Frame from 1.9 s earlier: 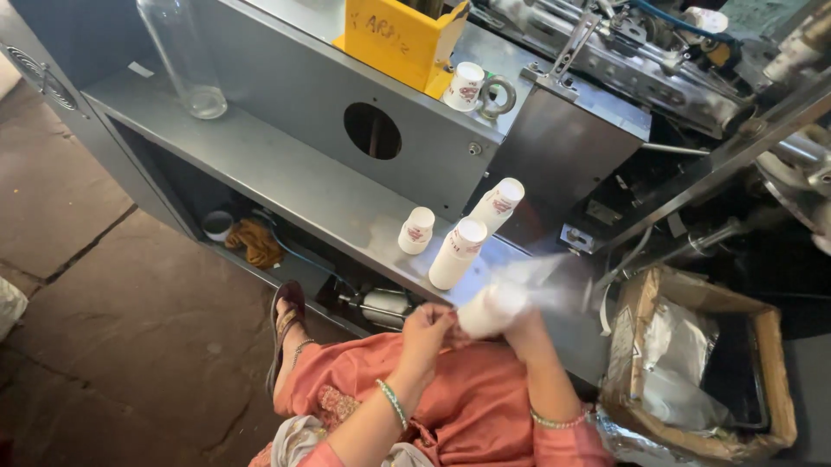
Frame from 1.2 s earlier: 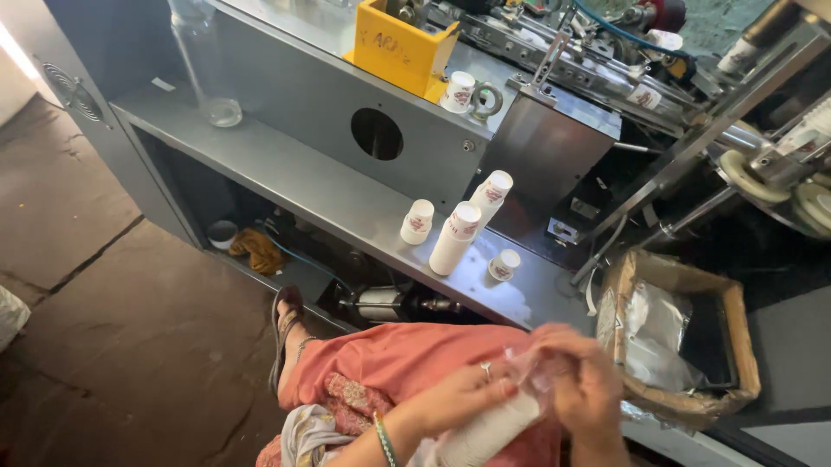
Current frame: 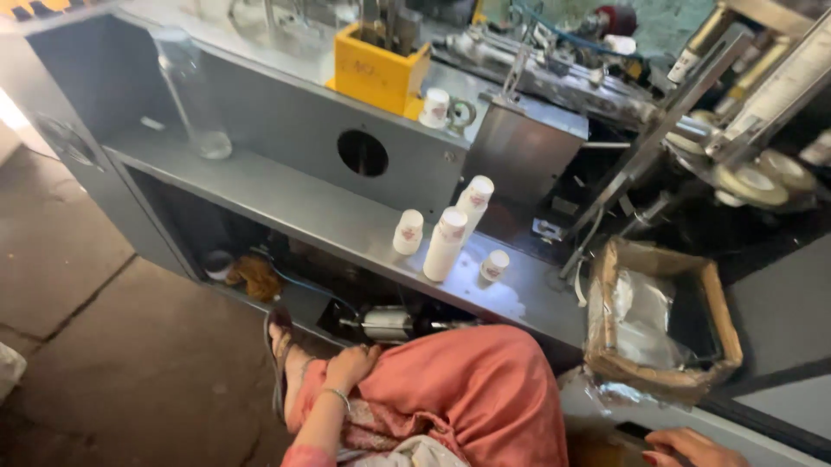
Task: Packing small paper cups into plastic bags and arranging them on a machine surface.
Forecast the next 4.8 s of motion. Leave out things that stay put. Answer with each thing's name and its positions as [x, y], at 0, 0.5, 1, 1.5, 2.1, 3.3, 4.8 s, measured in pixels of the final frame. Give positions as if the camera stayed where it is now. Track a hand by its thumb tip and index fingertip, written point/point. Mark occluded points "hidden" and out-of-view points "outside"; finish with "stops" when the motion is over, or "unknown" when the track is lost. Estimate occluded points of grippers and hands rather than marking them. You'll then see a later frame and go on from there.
left hand: [377, 344]/[367, 351] [395, 348]/[392, 343] [399, 346]/[395, 342] [399, 345]/[395, 344] [399, 341]/[385, 353] [392, 345]/[384, 347] [390, 344]/[383, 348]
right hand: [650, 452]/[652, 433] [629, 447]/[631, 428] [608, 445]/[611, 426] [484, 378]/[486, 373] [409, 344]/[431, 348] stops

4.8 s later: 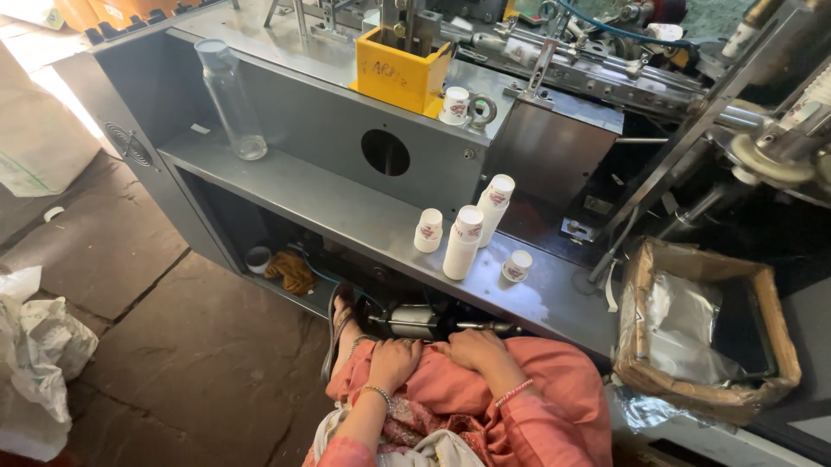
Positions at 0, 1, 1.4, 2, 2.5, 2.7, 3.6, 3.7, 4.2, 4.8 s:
left hand: [417, 346]/[411, 350] [418, 345]/[411, 351] [419, 346]/[410, 350] [419, 346]/[412, 351] [419, 346]/[411, 352] [418, 348]/[411, 352] [424, 347]/[418, 352] [429, 343]/[426, 347] stops

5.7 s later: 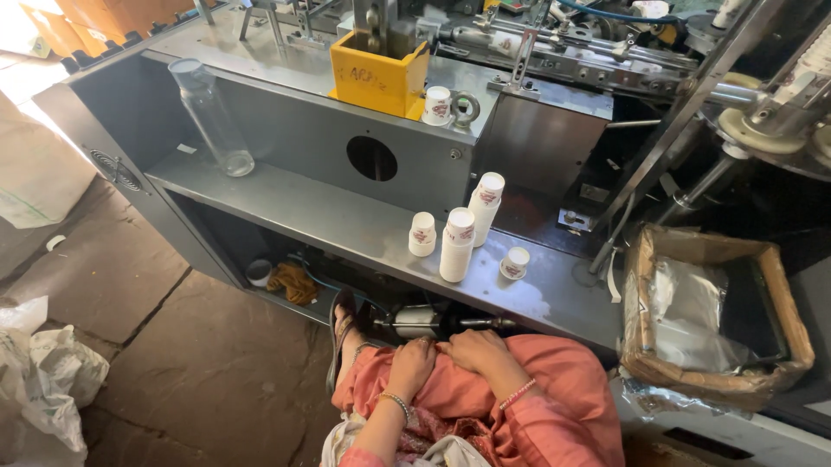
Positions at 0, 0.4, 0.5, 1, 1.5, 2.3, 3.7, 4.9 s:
right hand: [440, 345]/[458, 351] [441, 347]/[457, 351] [440, 347]/[457, 351] [440, 346]/[457, 351] [440, 346]/[456, 350] [439, 345]/[454, 350] [439, 346]/[452, 347] outside

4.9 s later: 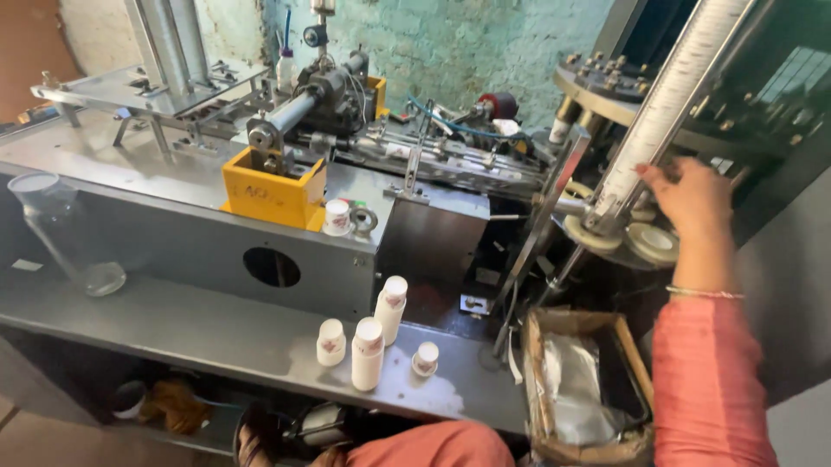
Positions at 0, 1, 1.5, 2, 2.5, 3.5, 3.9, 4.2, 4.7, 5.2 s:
long stack of white paper cups: [665, 110] [687, 104] [384, 436] [437, 358] [418, 341] [464, 293] [431, 361] [405, 377] [401, 367] [391, 362]
medium stack of white paper cups: hidden hidden hidden hidden hidden [331, 353] [336, 324] stops
right hand: [642, 171]/[666, 167] [681, 168]/[710, 145] [458, 459]/[450, 430] [445, 360]/[441, 325] [404, 362]/[403, 320] [427, 329]/[438, 293] [412, 390]/[416, 369] [389, 410]/[396, 391] [401, 402]/[411, 376] [392, 365]/[398, 338]

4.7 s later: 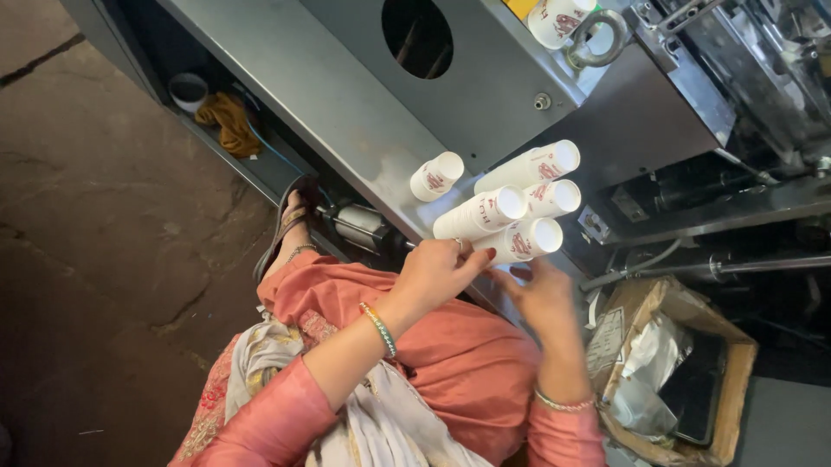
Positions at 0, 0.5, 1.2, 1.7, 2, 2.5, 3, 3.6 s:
short stack of white paper cups: [436, 176] [436, 176] [436, 176] [439, 165] [484, 166] stops
small white printed paper cup: [540, 237] [538, 236] [492, 292] [452, 152] [493, 161] stops
left hand: [490, 253]/[468, 265] [505, 258]/[479, 273] [499, 321]/[481, 295] [460, 170]/[449, 138] [454, 182]/[442, 180] [435, 178]/[433, 171] [438, 166]/[430, 148] [431, 137]/[421, 124]
right hand: [493, 273]/[514, 253] [526, 247]/[551, 222] [491, 303]/[504, 277] [488, 311]/[492, 302] [490, 312]/[490, 302] [484, 311]/[485, 300] [488, 306]/[491, 296] [520, 266]/[521, 253]

